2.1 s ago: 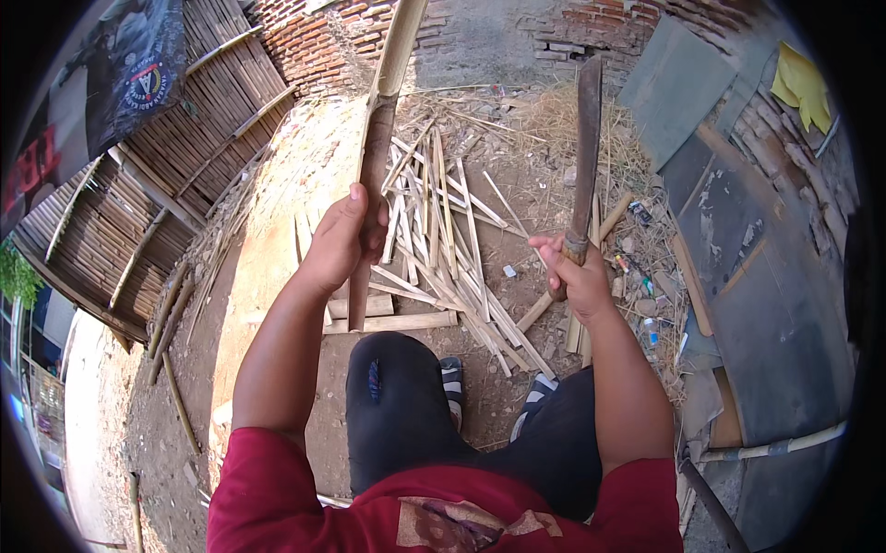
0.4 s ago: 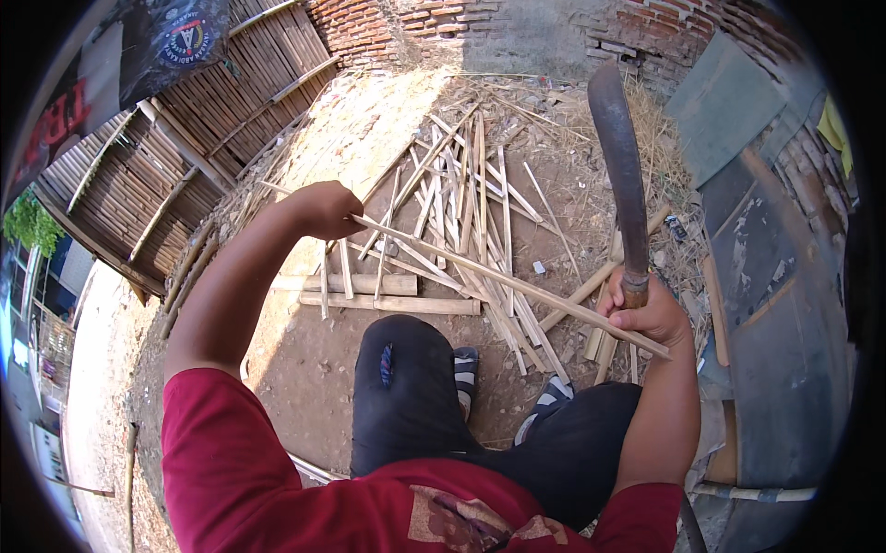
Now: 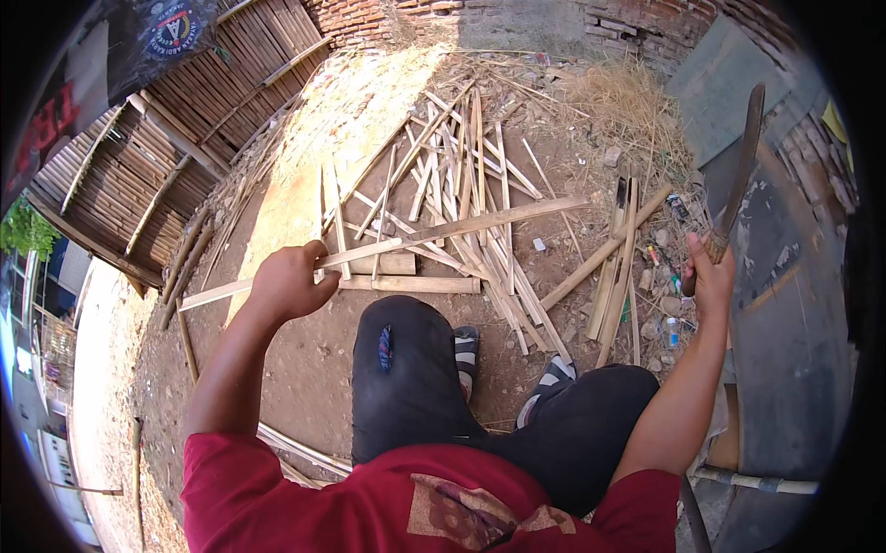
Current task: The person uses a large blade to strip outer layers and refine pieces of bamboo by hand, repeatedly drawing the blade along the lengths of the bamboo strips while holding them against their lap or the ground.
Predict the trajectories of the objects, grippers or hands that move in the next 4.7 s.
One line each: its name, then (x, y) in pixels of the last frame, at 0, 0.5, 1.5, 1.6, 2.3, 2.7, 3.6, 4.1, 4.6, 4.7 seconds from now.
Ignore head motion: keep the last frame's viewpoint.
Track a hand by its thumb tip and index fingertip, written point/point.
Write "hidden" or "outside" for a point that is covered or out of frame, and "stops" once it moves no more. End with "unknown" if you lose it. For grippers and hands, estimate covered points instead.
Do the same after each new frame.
machete with wooden handle: (737, 187) (446, 310) (485, 233) (456, 264) (448, 275) (465, 278) (536, 221) (521, 219) (521, 204) (501, 233)
long split bamboo strip: (395, 243) (442, 273) (494, 240) (496, 240) (502, 231) (492, 240) (486, 270) (464, 260) (457, 265) (466, 266)
left hand: (334, 277)/(321, 266) (356, 353)/(349, 345) (408, 329)/(405, 331) (410, 330)/(407, 332) (403, 333)/(404, 331) (393, 341)/(394, 338) (376, 355)/(375, 351) (361, 356)/(360, 353) (354, 363)/(354, 358) (356, 364)/(357, 358)
right hand: (690, 234)/(695, 242) (520, 330)/(531, 308) (547, 277)/(552, 257) (540, 289)/(538, 266) (549, 287)/(544, 270) (559, 284)/(563, 270) (588, 265)/(586, 250) (589, 271)/(585, 250) (588, 265)/(587, 245) (582, 267)/(579, 247)

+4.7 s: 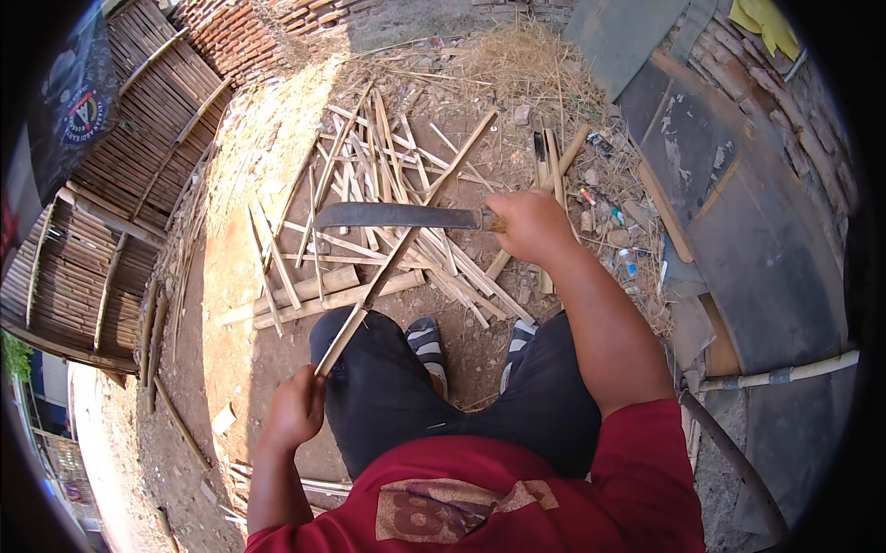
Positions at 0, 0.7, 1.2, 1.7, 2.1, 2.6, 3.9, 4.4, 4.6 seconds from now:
machete with wooden handle: (415, 217) (433, 177) (453, 189) (436, 168) (394, 226) (446, 158) (471, 153) (439, 187) (551, 116)
long split bamboo strip: (393, 259) (383, 266) (381, 265) (383, 265) (383, 255) (376, 271) (366, 270) (377, 267) (356, 261)
left hand: (318, 383)/(317, 377) (308, 389)/(311, 388) (307, 392)/(309, 392) (308, 385)/(308, 392) (310, 380)/(314, 386) (299, 388)/(301, 394) (294, 391)/(295, 397) (300, 388)/(302, 395) (288, 395)/(291, 401)
right hand: (505, 226)/(497, 207) (508, 227)/(500, 201) (502, 231)/(494, 203) (506, 217)/(504, 191) (477, 247)/(474, 223) (515, 217)/(516, 198) (534, 201)/(538, 180) (526, 205)/(527, 185) (563, 179)/(571, 167)

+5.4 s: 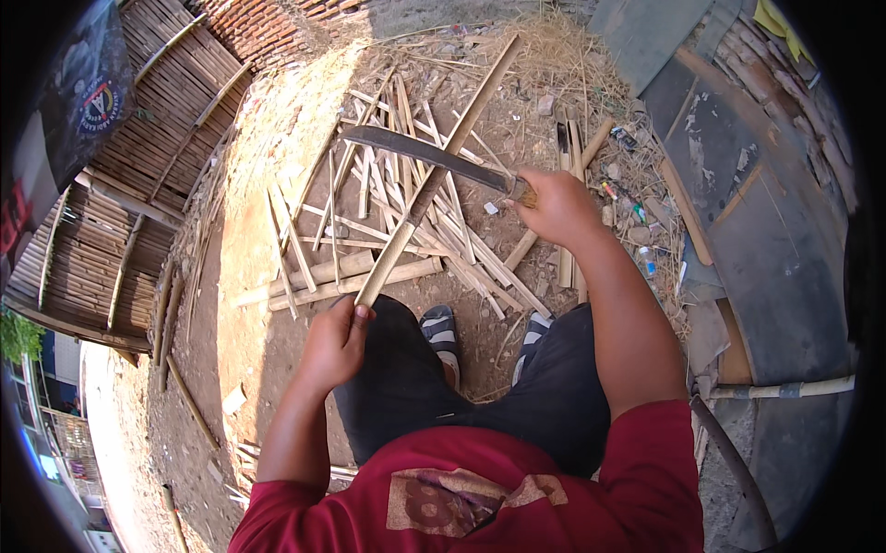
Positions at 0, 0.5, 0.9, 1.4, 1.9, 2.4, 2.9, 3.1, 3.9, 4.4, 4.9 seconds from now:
machete with wooden handle: (440, 158) (394, 226) (438, 173) (405, 232) (448, 148) (392, 237) (433, 180) (400, 217) (403, 237) (410, 229) (511, 95)
long split bamboo strip: (419, 205) (426, 201) (421, 204) (429, 206) (432, 206) (436, 214) (429, 220) (426, 218) (412, 205) (424, 216) (445, 249)
left hand: (363, 307)/(365, 319) (387, 293)/(397, 311) (376, 301)/(381, 316) (381, 302)/(368, 299) (383, 301)/(366, 297) (409, 325)/(393, 322) (411, 335)/(395, 329) (410, 341)/(395, 332) (399, 343)/(388, 344) (390, 353)/(390, 350) (400, 379)/(398, 366)
right hand: (520, 214)/(521, 195) (489, 238)/(491, 220) (522, 213)/(516, 189) (503, 236)/(495, 210) (506, 215)/(504, 190) (489, 245)/(484, 222) (509, 222)/(503, 196) (501, 234)/(490, 204) (503, 233)/(495, 204) (503, 227)/(500, 206) (490, 198)/(493, 197)

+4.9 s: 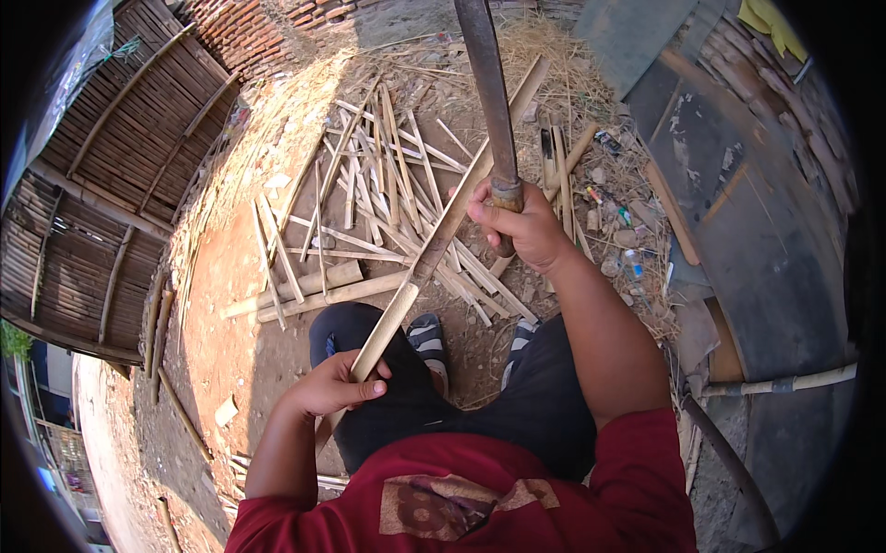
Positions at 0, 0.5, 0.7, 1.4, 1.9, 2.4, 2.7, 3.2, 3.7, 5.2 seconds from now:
machete with wooden handle: (493, 104) (538, 99) (400, 168) (402, 226) (386, 242) (427, 191) (391, 239) (389, 221) (446, 150) (390, 254)
long split bamboo strip: (429, 259) (408, 245) (394, 219) (402, 219) (412, 226) (398, 210) (383, 216) (403, 231) stops
left hand: (388, 387)/(386, 374) (349, 353)/(337, 348) (346, 332)/(334, 339) (354, 313)/(336, 328) (364, 316)/(346, 331) (350, 295)/(331, 312) (336, 307)/(325, 320) (360, 315)/(347, 329) (366, 309)/(346, 325) (357, 333)/(327, 345)
right hand: (472, 207)/(476, 205) (511, 182)/(518, 180) (483, 227)/(495, 203) (483, 249)/(473, 225) (478, 254)/(470, 226) (505, 222)/(507, 192) (487, 236)/(488, 212) (475, 241)/(474, 216) (491, 214)/(497, 197) (484, 253)/(477, 222)

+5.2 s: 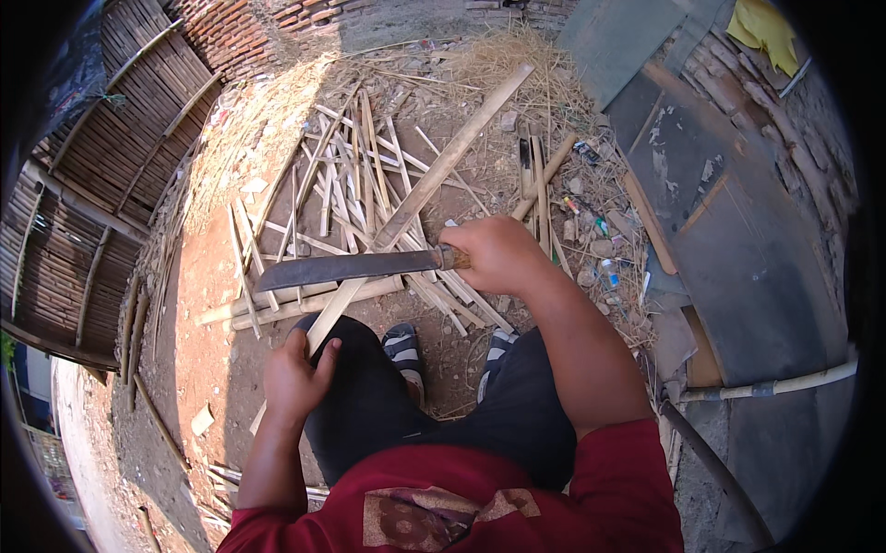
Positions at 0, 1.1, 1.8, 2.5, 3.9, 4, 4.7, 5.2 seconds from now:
machete with wooden handle: (367, 264) (412, 178) (503, 131) (518, 111) (354, 242) (376, 217) (514, 131) (480, 142)
long split bamboo strip: (386, 241) (366, 248) (356, 294) (337, 247) (419, 217) (407, 211) (398, 225) (424, 216)
left hand: (333, 344)/(303, 356) (298, 360)/(272, 374) (281, 383)/(258, 394) (294, 377)/(283, 392) (388, 310)/(349, 319) (382, 305)/(343, 316) (357, 313)/(321, 320) (362, 284)/(338, 273)
right hand: (462, 264)/(456, 233) (490, 224)/(486, 194) (528, 199)/(543, 175) (530, 193)/(539, 183) (450, 265)/(445, 234) (461, 246)/(457, 219) (485, 202)/(484, 201) (472, 222)/(473, 219)

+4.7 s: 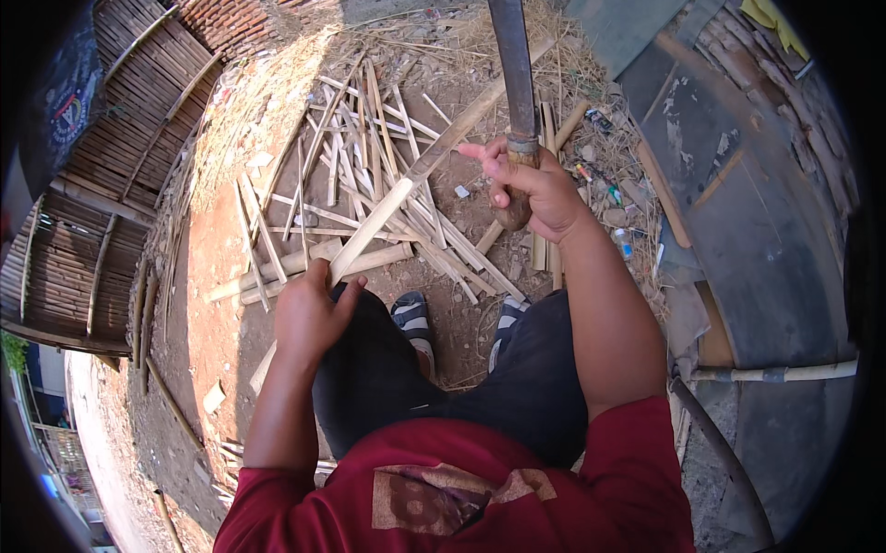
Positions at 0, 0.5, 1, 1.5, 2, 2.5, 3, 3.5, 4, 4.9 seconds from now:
machete with wooden handle: (518, 90) (483, 101) (546, 79) (591, 69) (375, 236) (410, 158) (421, 163) (395, 192) (468, 121) (433, 129)
long split bamboo strip: (401, 191) (427, 179) (470, 173) (490, 175) (399, 144) (434, 157) (436, 184) (419, 186) (403, 197) (396, 168)
left hand: (361, 282)/(325, 290) (365, 251)/(340, 241) (379, 275)/(351, 233) (378, 347)/(382, 324) (395, 306)/(371, 297) (391, 325)/(362, 314) (375, 337)/(350, 326) (352, 354)/(325, 345) (330, 364)/(304, 351) (321, 348)/(292, 343)
right hand: (489, 163)/(488, 162) (477, 184)/(478, 181) (506, 153)/(504, 152) (544, 137)/(540, 131) (466, 241)/(463, 206) (487, 212)/(480, 185) (493, 202)/(492, 173) (488, 214)/(483, 194) (522, 173)/(523, 146) (505, 184)/(505, 152)

